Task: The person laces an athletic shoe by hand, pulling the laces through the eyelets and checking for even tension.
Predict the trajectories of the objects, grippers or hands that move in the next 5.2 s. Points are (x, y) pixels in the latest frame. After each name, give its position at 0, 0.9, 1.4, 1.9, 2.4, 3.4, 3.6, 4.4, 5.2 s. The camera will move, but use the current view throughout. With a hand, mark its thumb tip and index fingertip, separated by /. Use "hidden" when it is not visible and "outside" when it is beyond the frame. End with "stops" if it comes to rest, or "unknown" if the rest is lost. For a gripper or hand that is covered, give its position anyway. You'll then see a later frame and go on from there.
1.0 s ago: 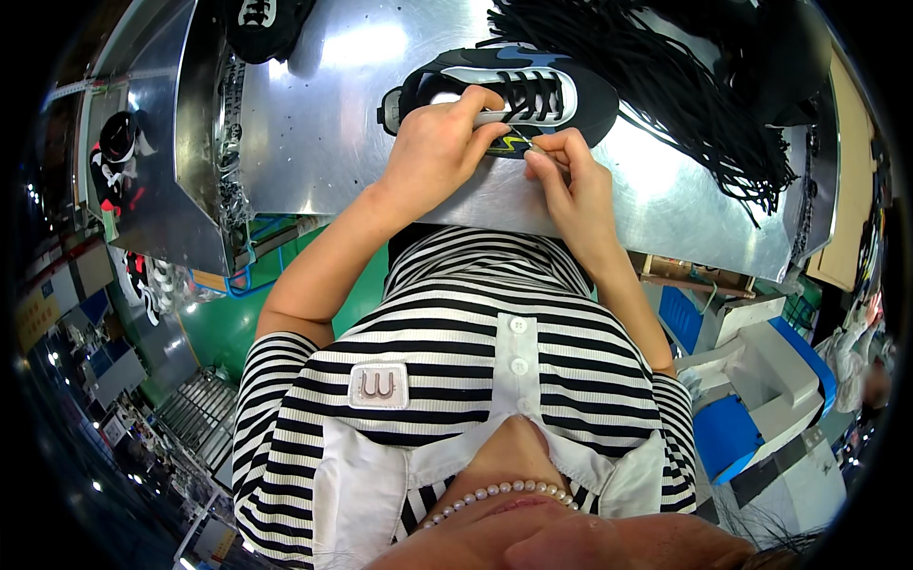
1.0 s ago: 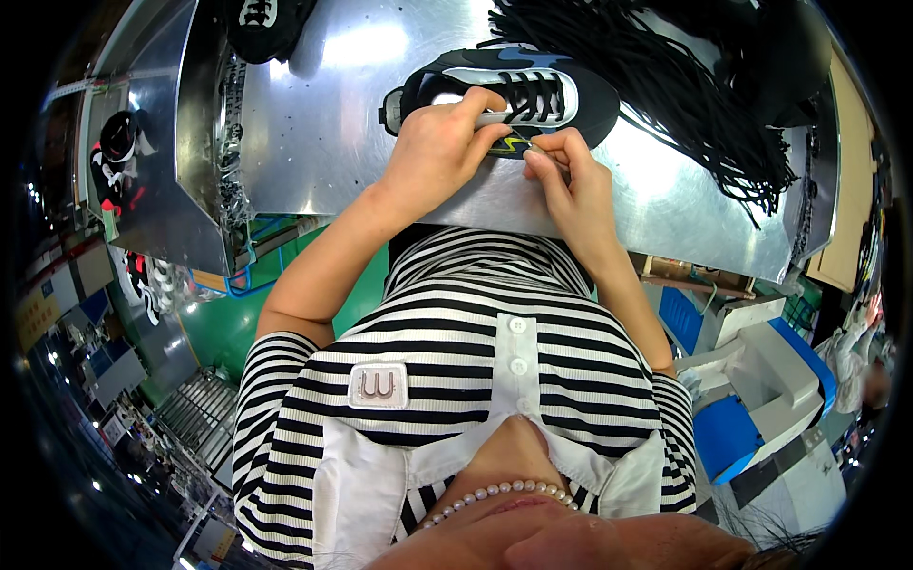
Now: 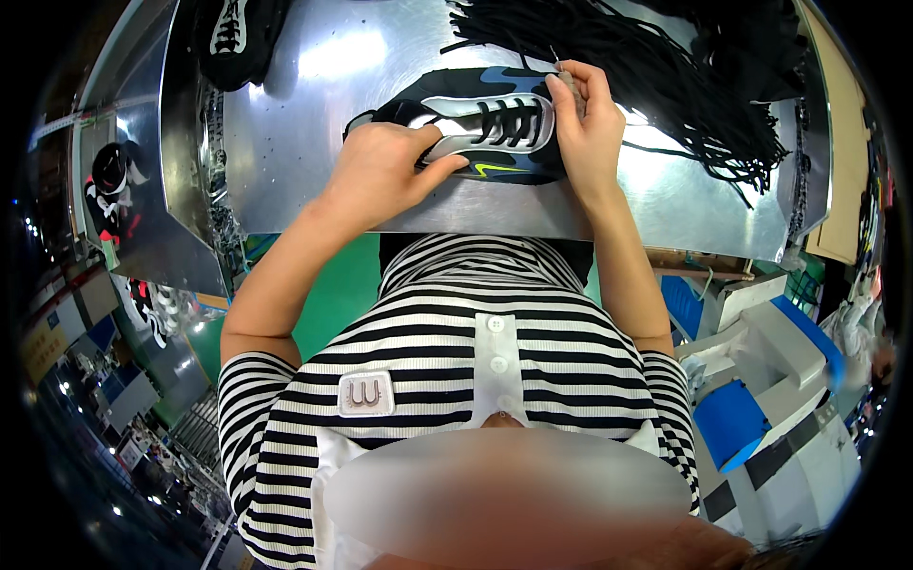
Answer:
black and blue laced shoe upper: (468, 124) (476, 88) (475, 89) (443, 82) (431, 132) (330, 118) (232, 94) (451, 117) (447, 138)
thin metal lacing needle: (558, 64) (631, 80) (621, 84) (617, 110) (493, 165) (607, 125) (587, 137) (561, 76) (564, 101)
left hand: (454, 165)/(435, 143) (462, 76)/(471, 46) (395, 62)/outside (381, 116)/(400, 82) (393, 146)/(422, 113) (311, 135)/(327, 102) (242, 116)/(250, 90) (389, 124)/(390, 99) (409, 174)/(396, 167)
right hand: (549, 83)/(561, 73) (615, 77)/(624, 68) (591, 85)/(574, 62) (546, 101)/(584, 101) (479, 152)/(455, 128) (572, 108)/(562, 113) (553, 126)/(543, 125) (534, 88)/(504, 62) (525, 102)/(512, 83)

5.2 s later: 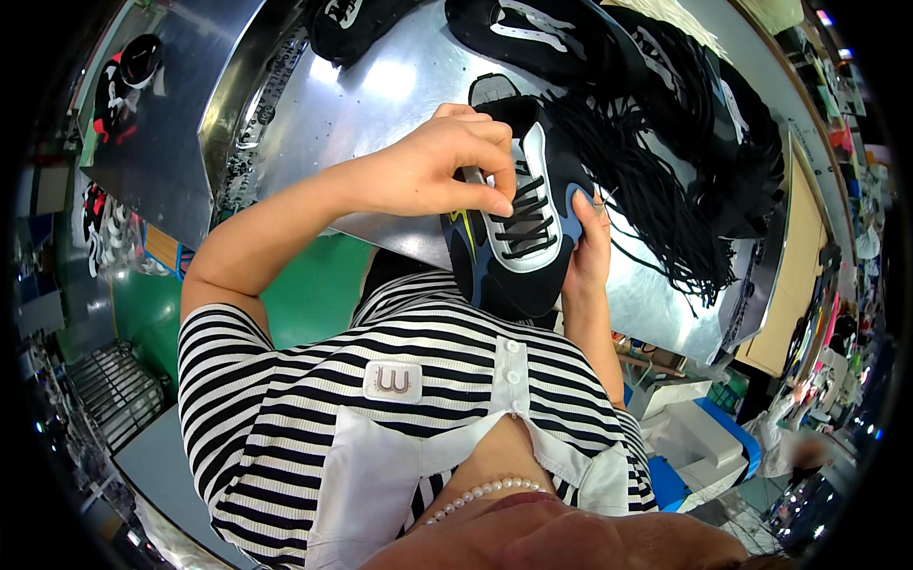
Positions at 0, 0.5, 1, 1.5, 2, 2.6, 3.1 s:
black and blue laced shoe upper: (519, 199) (518, 206) (507, 187) (488, 211) (526, 208) (496, 175) (503, 200)
thin metal lacing needle: (601, 204) (603, 216) (602, 202) (518, 206) (551, 209) (557, 208) (570, 227)
left hand: (502, 216)/(489, 205) (489, 214)/(474, 205) (485, 171)/(495, 162) (507, 182)/(526, 174) (526, 169)/(546, 131) (511, 160)/(520, 155) (503, 172)/(526, 175)
right hand: (574, 195)/(568, 177) (582, 197)/(579, 180) (579, 203)/(578, 185) (501, 207)/(517, 197) (538, 200)/(551, 196) (527, 204)/(534, 196) (537, 233)/(546, 228)

